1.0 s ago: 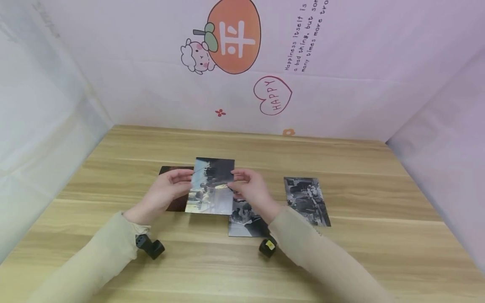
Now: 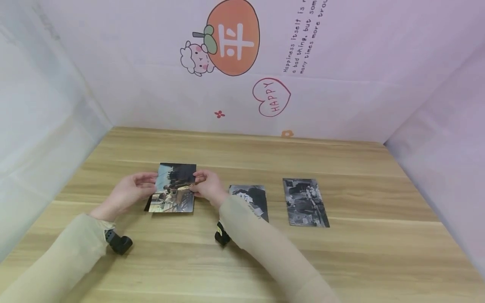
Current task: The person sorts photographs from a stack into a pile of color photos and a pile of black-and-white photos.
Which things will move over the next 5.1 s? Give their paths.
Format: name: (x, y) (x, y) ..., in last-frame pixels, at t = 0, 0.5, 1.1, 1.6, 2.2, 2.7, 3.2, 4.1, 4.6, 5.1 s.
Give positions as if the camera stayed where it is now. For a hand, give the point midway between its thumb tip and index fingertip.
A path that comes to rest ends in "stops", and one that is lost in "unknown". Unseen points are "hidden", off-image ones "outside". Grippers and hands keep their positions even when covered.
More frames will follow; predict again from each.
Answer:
left hand: (162, 182) (160, 185) (163, 185) (163, 185) (163, 175) (174, 173) (195, 180) (228, 191) (233, 200) (234, 205)
right hand: (196, 183) (192, 185) (193, 185) (192, 185) (199, 176) (207, 172) (227, 180) (267, 195) (272, 202) (272, 205)

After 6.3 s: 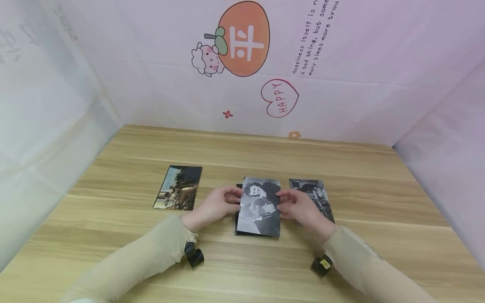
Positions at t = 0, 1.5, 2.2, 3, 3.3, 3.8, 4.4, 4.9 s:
black-and-white close-up photo of a couple: (260, 205) (309, 199) (312, 201) stops
left hand: (247, 201) (293, 199) (298, 203) (300, 202) (299, 201) (293, 196) (275, 193) (266, 197)
right hand: (282, 201) (326, 192) (330, 196) (331, 197) (334, 196) (327, 192) (303, 196) (287, 199)

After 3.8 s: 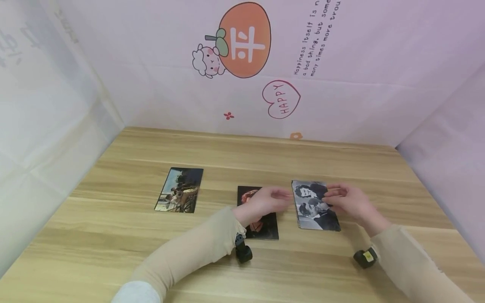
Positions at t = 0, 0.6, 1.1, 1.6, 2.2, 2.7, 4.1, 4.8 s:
color portrait photo of a red-haired woman: (258, 219) (258, 219) (258, 219) (258, 219) (258, 219) (258, 212) (257, 206) (255, 199)
left hand: (295, 199) (277, 195) (268, 199) (253, 201) (243, 201) (242, 200) (245, 194) (240, 188)
right hand: (329, 194) (305, 198) (289, 201) (282, 204) (280, 204) (278, 204) (277, 197) (276, 189)

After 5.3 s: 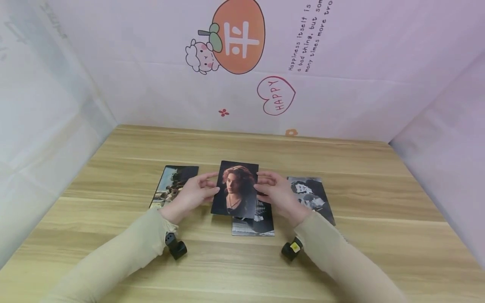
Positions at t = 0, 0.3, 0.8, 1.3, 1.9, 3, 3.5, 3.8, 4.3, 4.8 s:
color portrait photo of a red-haired woman: (236, 189) (225, 185) (199, 179) (182, 182) (177, 186) stops
left hand: (223, 181) (212, 176) (186, 170) (170, 174) (166, 179) (167, 184) (165, 184) (165, 183) (162, 179) (173, 173)
right hand: (261, 179) (250, 176) (224, 172) (206, 175) (199, 179) (200, 180) (200, 181) (199, 180) (197, 177) (201, 171)

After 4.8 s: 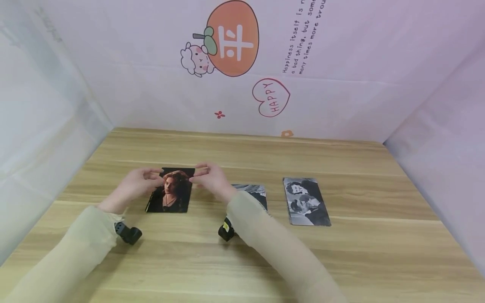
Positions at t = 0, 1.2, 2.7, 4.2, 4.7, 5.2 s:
black-and-white photo of people by window blinds: (255, 195) (255, 195) (248, 209) (247, 202) (260, 200) (271, 199)
left hand: (169, 176) (219, 187) (233, 200) (234, 194) (246, 191) (257, 188)
right hand: (197, 173) (246, 187) (271, 199) (272, 192) (284, 188) (294, 188)

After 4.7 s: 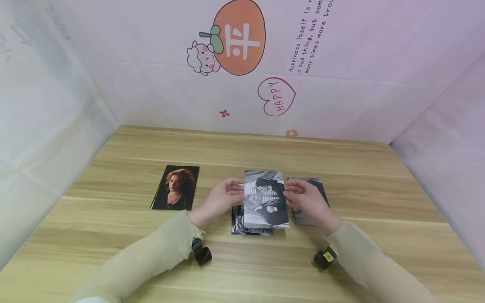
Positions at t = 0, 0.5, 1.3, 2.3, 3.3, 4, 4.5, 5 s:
black-and-white photo of people by window blinds: (265, 199) (277, 198) (298, 201) (310, 200) stops
left hand: (250, 190) (261, 187) (281, 192) (292, 193) (294, 194) (286, 189) (269, 188) (252, 194)
right hand: (289, 188) (299, 187) (319, 190) (328, 190) (329, 192) (322, 189) (306, 194) (294, 197)

